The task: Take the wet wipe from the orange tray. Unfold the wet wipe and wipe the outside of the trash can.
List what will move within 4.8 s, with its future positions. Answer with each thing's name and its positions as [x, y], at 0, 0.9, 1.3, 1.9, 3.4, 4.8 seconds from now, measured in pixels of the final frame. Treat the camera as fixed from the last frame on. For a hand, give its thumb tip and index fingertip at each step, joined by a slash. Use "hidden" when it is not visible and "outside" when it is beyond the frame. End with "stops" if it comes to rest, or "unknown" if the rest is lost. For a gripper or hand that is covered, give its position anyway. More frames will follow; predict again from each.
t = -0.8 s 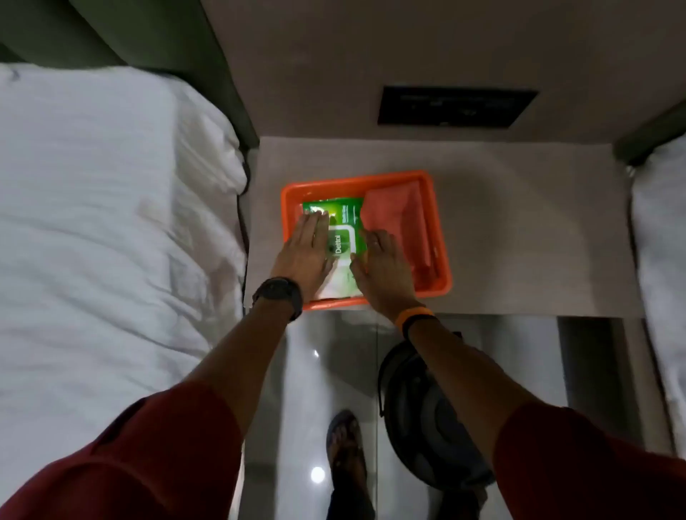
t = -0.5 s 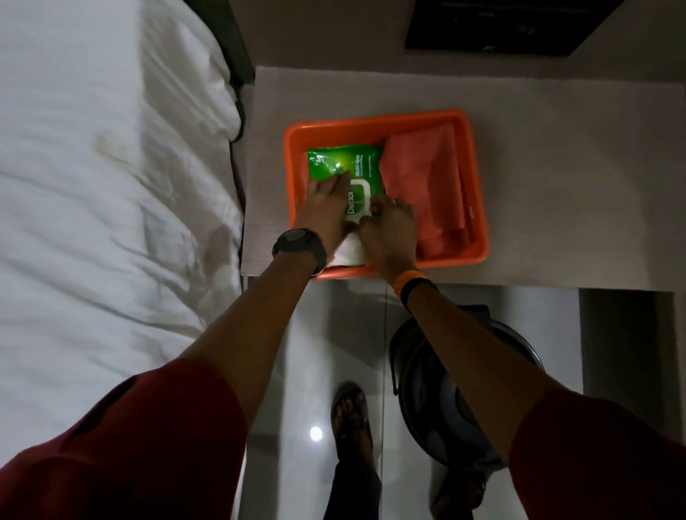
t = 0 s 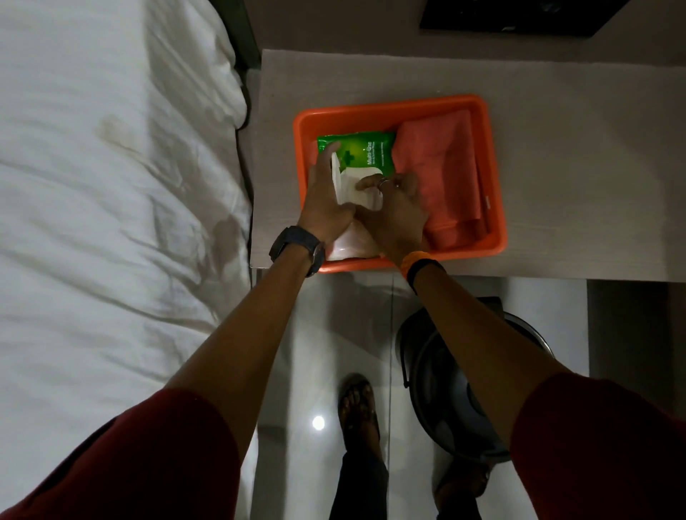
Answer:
white wet wipe: [368, 193] [479, 241] [561, 324] [617, 402] [503, 348] [490, 407]
black pedal trash can: [472, 384] [472, 384] [472, 384] [472, 384] [437, 382] [447, 415]
left hand: [350, 210]/[336, 149] [402, 200]/[390, 202] [565, 326]/[561, 324] [614, 396]/[602, 408] [442, 447]/[449, 433] [471, 436]/[468, 417]
right hand: [349, 206]/[363, 189] [507, 259]/[494, 251] [597, 356]/[579, 341] [601, 416]/[585, 397] [497, 360]/[499, 343] [483, 435]/[479, 401]

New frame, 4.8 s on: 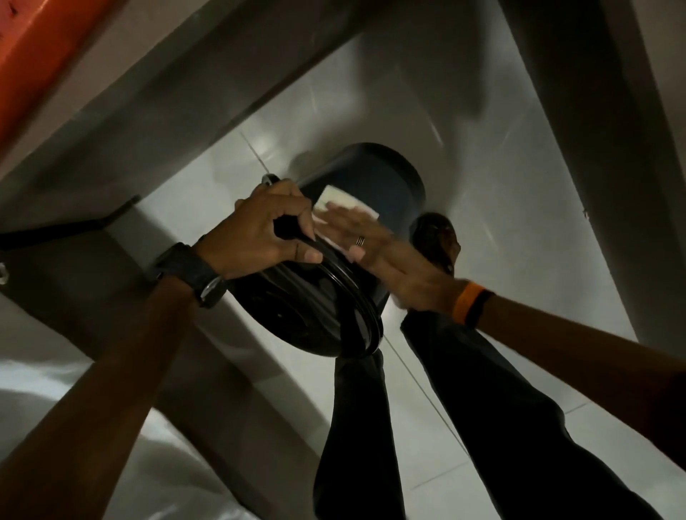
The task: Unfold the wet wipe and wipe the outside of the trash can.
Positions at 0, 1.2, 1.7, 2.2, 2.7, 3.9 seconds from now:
white wet wipe: [343, 213] [412, 166] [419, 160] [406, 189] [385, 235] hidden
black pedal trash can: [332, 252] [329, 237] [325, 234] [338, 262] [328, 257] [318, 247]
left hand: [322, 263]/[310, 244] [394, 215]/[379, 214] [400, 258]/[365, 253] [300, 156]/[289, 190] [317, 174]/[303, 204] [418, 285]/[408, 271]
right hand: [350, 251]/[329, 215] [408, 173]/[405, 157] [412, 161]/[412, 150] [408, 204]/[405, 186] [400, 263]/[373, 238] [414, 275]/[412, 277]

